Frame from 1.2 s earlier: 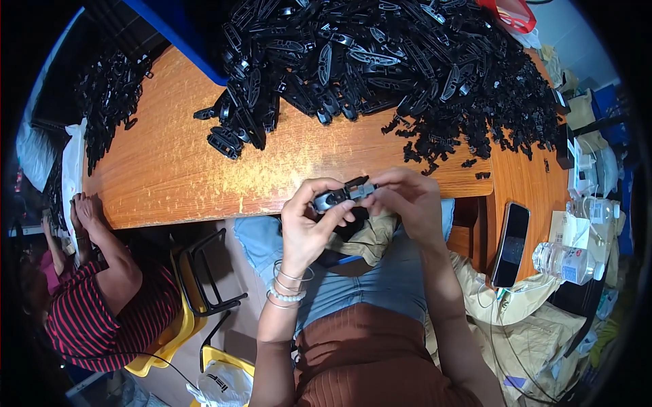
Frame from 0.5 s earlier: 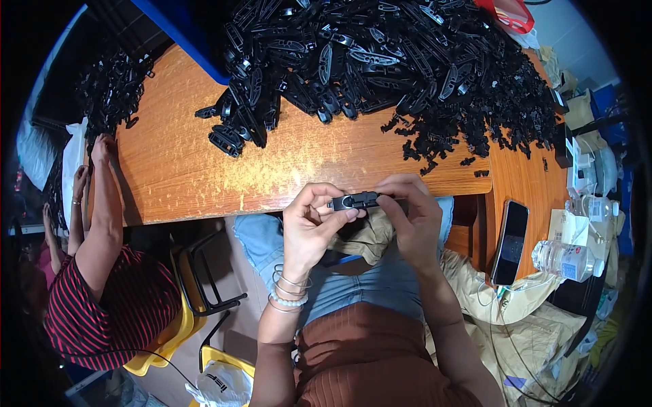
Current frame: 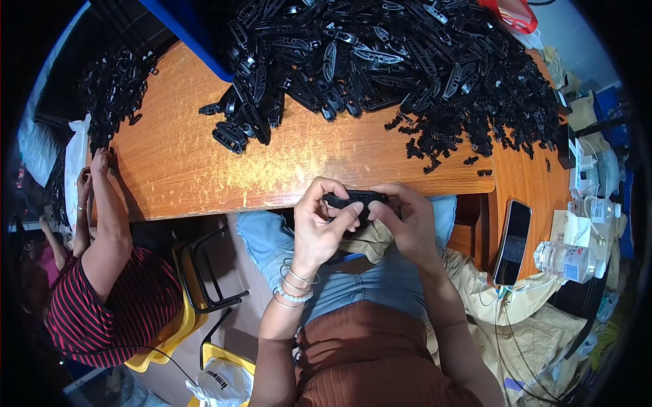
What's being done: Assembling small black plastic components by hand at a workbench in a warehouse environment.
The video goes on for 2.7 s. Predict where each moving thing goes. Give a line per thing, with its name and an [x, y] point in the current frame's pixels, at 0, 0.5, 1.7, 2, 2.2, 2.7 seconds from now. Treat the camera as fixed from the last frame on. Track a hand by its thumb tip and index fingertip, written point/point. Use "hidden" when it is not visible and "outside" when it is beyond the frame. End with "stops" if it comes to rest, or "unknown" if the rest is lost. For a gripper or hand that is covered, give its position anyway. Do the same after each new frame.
black oblong plastic clip body: hidden [239, 105] [348, 196] [349, 201] [350, 205] [339, 238]
small black plastic insert: hidden [426, 170] [360, 191] [360, 200] [361, 203] hidden
left hand: [358, 207]/[345, 194] [265, 107]/[236, 86] [344, 200]/[335, 166] [347, 211]/[340, 192] [349, 214]/[341, 197] [318, 207]/[315, 197]
right hand: [372, 209]/[372, 191] [432, 175]/[435, 166] [368, 190]/[366, 186] [376, 196]/[374, 192] [377, 198]/[377, 190] [358, 241]/[351, 228]

